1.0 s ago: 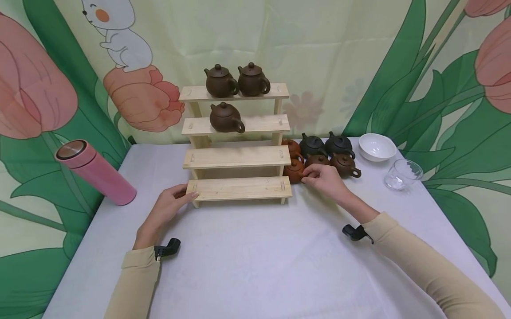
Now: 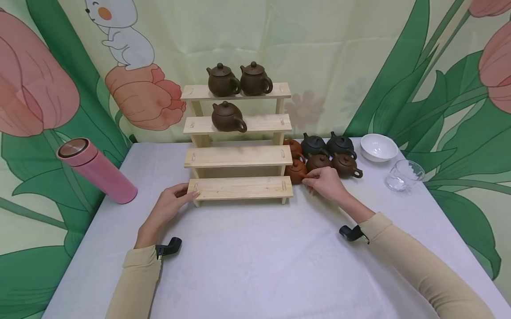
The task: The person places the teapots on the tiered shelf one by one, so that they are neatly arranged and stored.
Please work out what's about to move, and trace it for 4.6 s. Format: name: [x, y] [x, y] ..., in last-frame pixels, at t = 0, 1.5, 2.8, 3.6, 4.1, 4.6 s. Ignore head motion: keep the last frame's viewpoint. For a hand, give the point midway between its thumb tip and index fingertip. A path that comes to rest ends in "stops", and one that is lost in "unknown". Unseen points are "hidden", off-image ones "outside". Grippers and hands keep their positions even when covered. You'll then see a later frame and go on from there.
red-orange clay teapot: [296, 171] [306, 171] [307, 137] [287, 124] [274, 119] [262, 116]
right hand: [307, 181] [325, 180] [328, 144] [304, 131] [292, 124] [278, 121]

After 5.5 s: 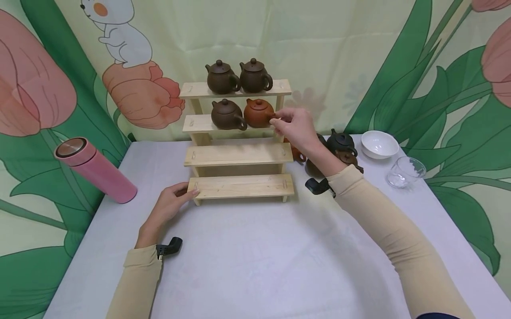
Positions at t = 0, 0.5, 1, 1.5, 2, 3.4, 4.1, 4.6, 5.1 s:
round brown clay teapot: [314, 168] [314, 168] [314, 168] [314, 168] [314, 168] [317, 166] [319, 160] [319, 152] [318, 143]
right hand: [274, 119] [290, 132] [314, 147] [336, 161] [336, 170] [332, 178] [334, 172] [336, 164] [336, 155]

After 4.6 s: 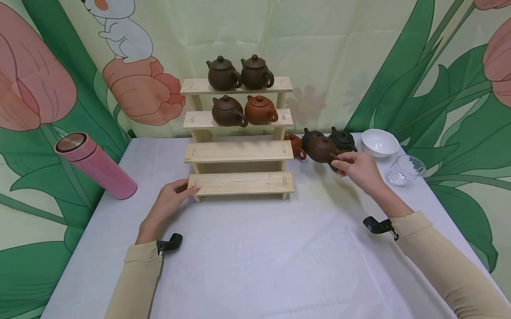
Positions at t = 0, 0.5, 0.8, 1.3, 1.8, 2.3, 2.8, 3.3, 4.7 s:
round brown clay teapot: [321, 149] [319, 140] [316, 135] [304, 133] [283, 143] [262, 148] [247, 147] [234, 147] [230, 145]
right hand: [336, 162] [336, 153] [333, 149] [322, 148] [302, 156] [281, 160] [266, 159] [251, 158] [252, 158]

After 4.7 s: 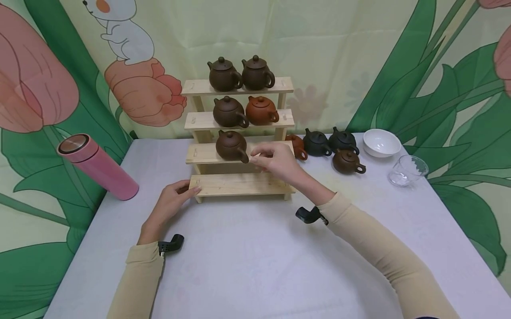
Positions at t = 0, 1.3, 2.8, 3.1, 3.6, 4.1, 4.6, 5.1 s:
squat dark brown clay teapot: [346, 161] [346, 161] [346, 161] [348, 162] [347, 163] [341, 165] [336, 160] [327, 155]
right hand: [253, 158] [317, 152] [362, 165] [364, 169] [359, 174] [357, 172] [354, 168] [345, 163]

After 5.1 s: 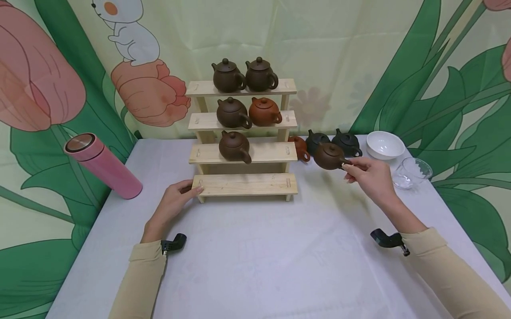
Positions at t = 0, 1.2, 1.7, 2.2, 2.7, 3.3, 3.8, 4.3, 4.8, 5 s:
squat dark brown clay teapot: [329, 156] [297, 148] [281, 147] [269, 148] [265, 146] stops
right hand: [348, 165] [316, 157] [301, 154] [287, 155] [280, 153] [277, 155] [288, 158] [306, 158] [313, 158] [312, 156]

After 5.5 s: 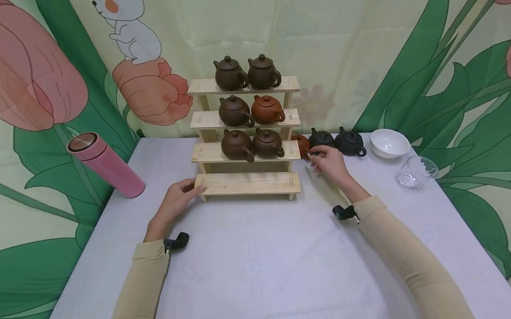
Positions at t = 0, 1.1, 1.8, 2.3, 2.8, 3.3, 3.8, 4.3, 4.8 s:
red-orange clay teapot: [300, 145] [301, 150] [307, 158] [310, 162] [316, 169] [308, 179] [290, 182] [264, 183] [244, 183]
right hand: [313, 154] [307, 165] [317, 170] [324, 175] [332, 183] [327, 191] [307, 194] [283, 195] [262, 194]

